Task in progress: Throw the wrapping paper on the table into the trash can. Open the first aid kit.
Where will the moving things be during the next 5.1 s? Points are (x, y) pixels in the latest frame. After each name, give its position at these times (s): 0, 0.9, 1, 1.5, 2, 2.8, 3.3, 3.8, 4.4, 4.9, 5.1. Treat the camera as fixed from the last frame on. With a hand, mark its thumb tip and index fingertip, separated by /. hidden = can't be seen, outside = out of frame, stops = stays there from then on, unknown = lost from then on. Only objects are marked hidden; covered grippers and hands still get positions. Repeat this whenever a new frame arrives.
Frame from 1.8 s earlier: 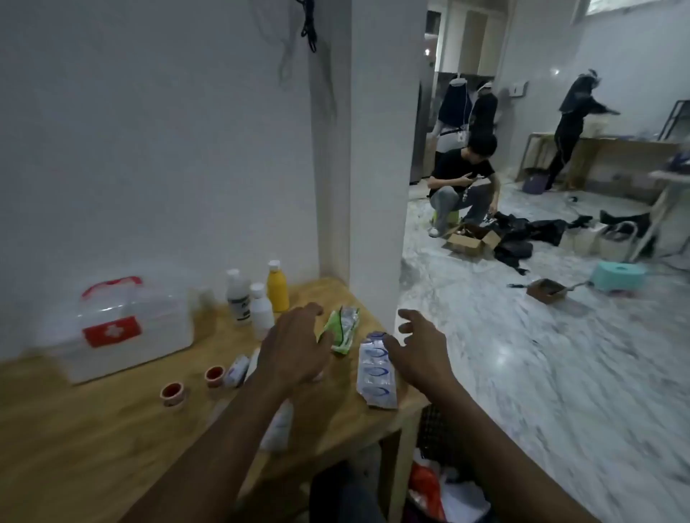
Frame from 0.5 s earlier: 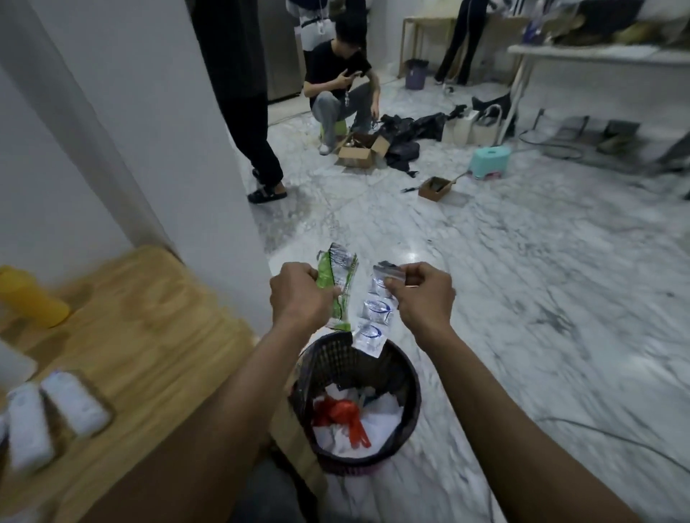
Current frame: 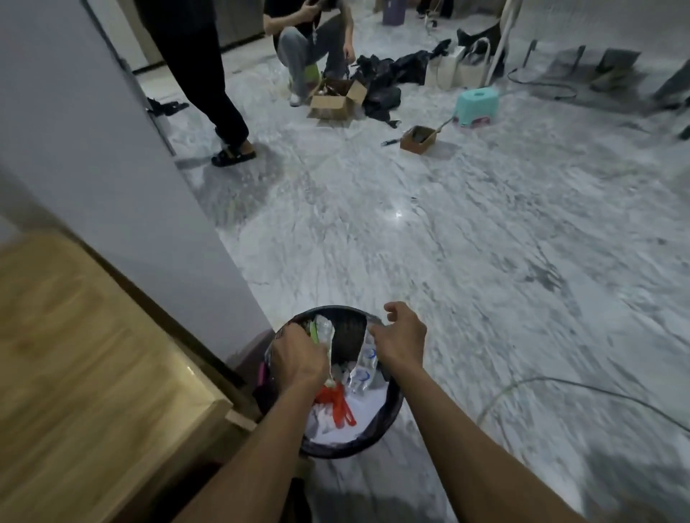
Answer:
green wrapper: (321, 336) (345, 399) (345, 399) (345, 399) hidden hidden hidden hidden hidden hidden hidden
silver and blue wrapper strip: (364, 361) (362, 402) (362, 402) (362, 402) hidden hidden hidden hidden hidden hidden hidden
left hand: (323, 345)/(313, 349) (295, 261)/(244, 235) (244, 249)/(187, 215) unknown
right hand: (375, 323)/(385, 310) (353, 244)/(366, 227) (318, 227)/(332, 206) unknown

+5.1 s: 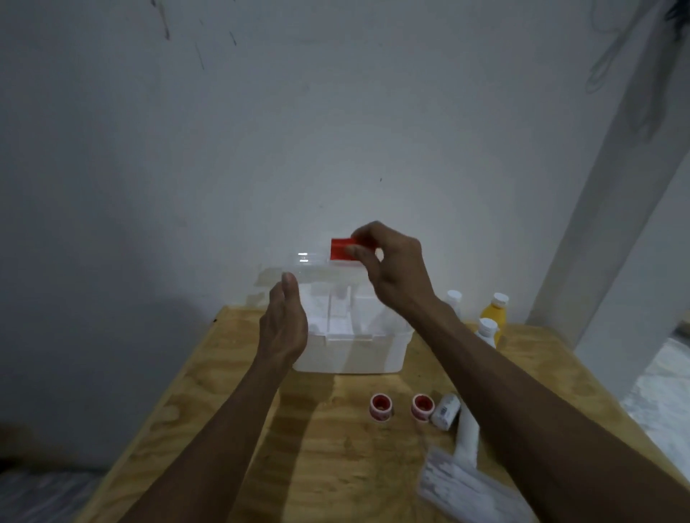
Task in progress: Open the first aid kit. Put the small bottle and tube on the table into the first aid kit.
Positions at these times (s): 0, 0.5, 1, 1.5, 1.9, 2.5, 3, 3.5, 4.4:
clear flat pack of cotton swabs: (470, 494) (470, 494) (470, 494) (470, 494) (470, 494) (479, 510) (441, 405) (386, 314) (377, 326)
left hand: (288, 272)/(286, 276) (328, 297)/(300, 280) (329, 300)/(303, 282) (328, 299)/(307, 283) (327, 300)/(308, 288) (335, 302)/(311, 288) (331, 304)/(311, 289) stops
right hand: (352, 245)/(355, 237) (355, 193)/(361, 185) (359, 197)/(365, 193) (372, 202)/(380, 188) (395, 254)/(397, 242) (422, 504)/(417, 428) (391, 361)/(412, 336) (358, 269)/(383, 267) (361, 302)/(374, 306)

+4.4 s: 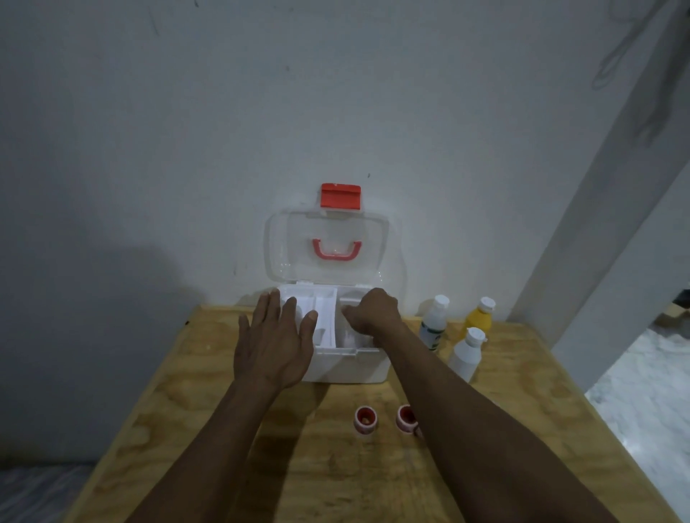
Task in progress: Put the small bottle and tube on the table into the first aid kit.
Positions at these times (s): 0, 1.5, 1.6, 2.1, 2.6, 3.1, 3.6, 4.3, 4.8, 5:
clear flat pack of cotton swabs: (361, 332) (364, 338) (367, 338) (382, 341) stops
red and white tape roll: (365, 418) (365, 418) (365, 418) (365, 418) (368, 419) (333, 378) (282, 294) (286, 301) (289, 307) (291, 309)
red and white tape roll: (406, 417) (406, 417) (406, 417) (406, 417) (405, 417) (378, 362) (303, 289) (299, 304) stops
left hand: (311, 315)/(293, 295) (312, 313)/(294, 295) (313, 314)/(294, 294) (328, 322)/(308, 302) (379, 430)/(378, 417) (336, 393)/(336, 381) (285, 293)/(281, 286) (289, 305)/(286, 302) (302, 307)/(295, 305) (335, 329)/(327, 310)
right hand: (345, 308)/(358, 311) (336, 283)/(341, 299) (345, 279)/(352, 296) (408, 314)/(407, 315) (405, 413)/(406, 413) (372, 363)/(376, 368) (297, 287)/(301, 284) (298, 299)/(301, 295) (326, 298)/(323, 288) (370, 298)/(367, 290)

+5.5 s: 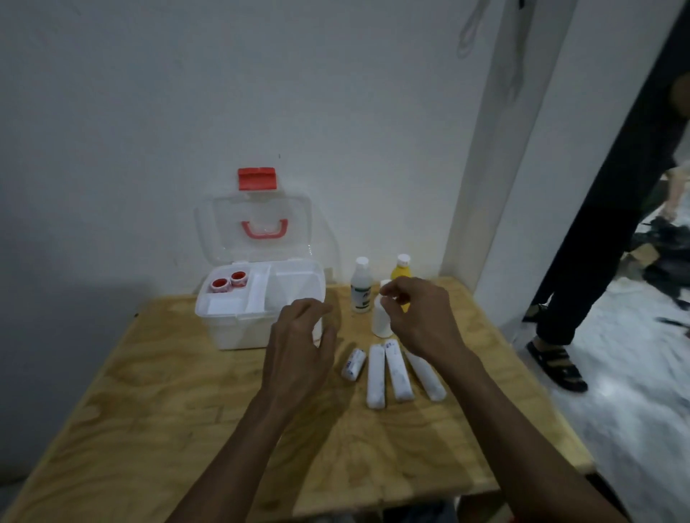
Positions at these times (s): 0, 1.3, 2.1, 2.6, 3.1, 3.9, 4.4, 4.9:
short white bandage roll: (354, 364) (283, 317) (226, 300) stops
long white bandage roll: (376, 376) (311, 327) (251, 294) stops
long white bandage roll: (398, 371) (398, 371) (398, 371) (398, 371) (398, 371) (412, 373) (383, 374) (311, 327)
long white bandage roll: (427, 376) (427, 376) (427, 376) (427, 376) (427, 376) (427, 373) (429, 372) (351, 322)
left hand: (331, 324)/(332, 308) (284, 325)/(276, 302) (221, 300)/(222, 286) (230, 292)/(222, 280) (326, 329)/(322, 313) (409, 351)/(387, 328) (393, 354)/(374, 350) (320, 321)/(306, 280)
right hand: (385, 297)/(381, 293) (307, 322)/(318, 300) (247, 279)/(261, 267) (255, 282)/(268, 268) (382, 304)/(386, 299) (421, 366)/(430, 346) (423, 366)/(427, 342) (349, 321)/(351, 275)

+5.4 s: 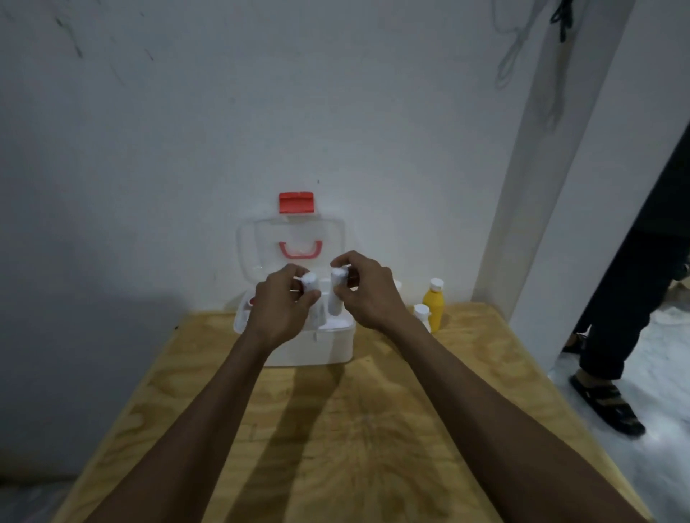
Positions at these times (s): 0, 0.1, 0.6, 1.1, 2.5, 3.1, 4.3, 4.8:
long white bandage roll: (313, 299) (312, 306) (309, 322) stops
long white bandage roll: (337, 291) (336, 304) (326, 321) (325, 326) stops
small white bottle with green label: (393, 301) (393, 301) (393, 301) (393, 301) (398, 307) (393, 278) (318, 306) (317, 306)
small plain white bottle: (420, 317) (420, 317) (420, 317) (420, 317) (419, 333) (431, 296) (339, 309) (339, 309)
left hand: (317, 291)/(310, 277) (316, 302)/(310, 292) (309, 318)/(313, 306) (297, 308)/(311, 306) (399, 298)/(398, 278) (393, 259)/(387, 244) (319, 304)/(320, 287) (316, 303)/(316, 281)
right hand: (338, 281)/(334, 266) (337, 294)/(331, 281) (332, 320)/(321, 303) (334, 320)/(318, 300) (417, 318)/(420, 303) (432, 279)/(437, 266) (334, 307)/(338, 293) (339, 303)/(339, 281)

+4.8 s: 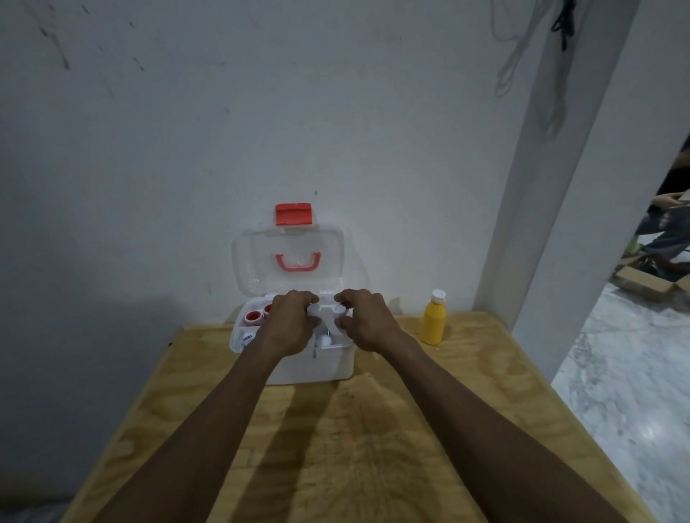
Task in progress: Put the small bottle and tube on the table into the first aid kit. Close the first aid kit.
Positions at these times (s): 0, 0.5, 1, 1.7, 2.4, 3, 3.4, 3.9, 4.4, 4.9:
small yellow bottle: (433, 318) (431, 320) (429, 323) (326, 289) (327, 309) (325, 309) (325, 309) hidden hidden hidden
left hand: (315, 318)/(314, 295) (286, 310)/(270, 297) (285, 317)/(269, 308) (283, 319)/(271, 306) (282, 320)/(270, 305) (283, 320)/(271, 305) (279, 318)/(260, 300) (240, 308)/(245, 286) (266, 333)/(262, 305) (287, 355)/(265, 315)
right hand: (339, 317)/(338, 294) (408, 281)/(409, 262) (427, 300)/(429, 290) (324, 265)/(325, 250) (320, 302)/(325, 283) (301, 217)/(309, 198) (299, 210)/(305, 211) (303, 304)/(305, 299) (302, 341)/(309, 323) (296, 353)/(323, 304)

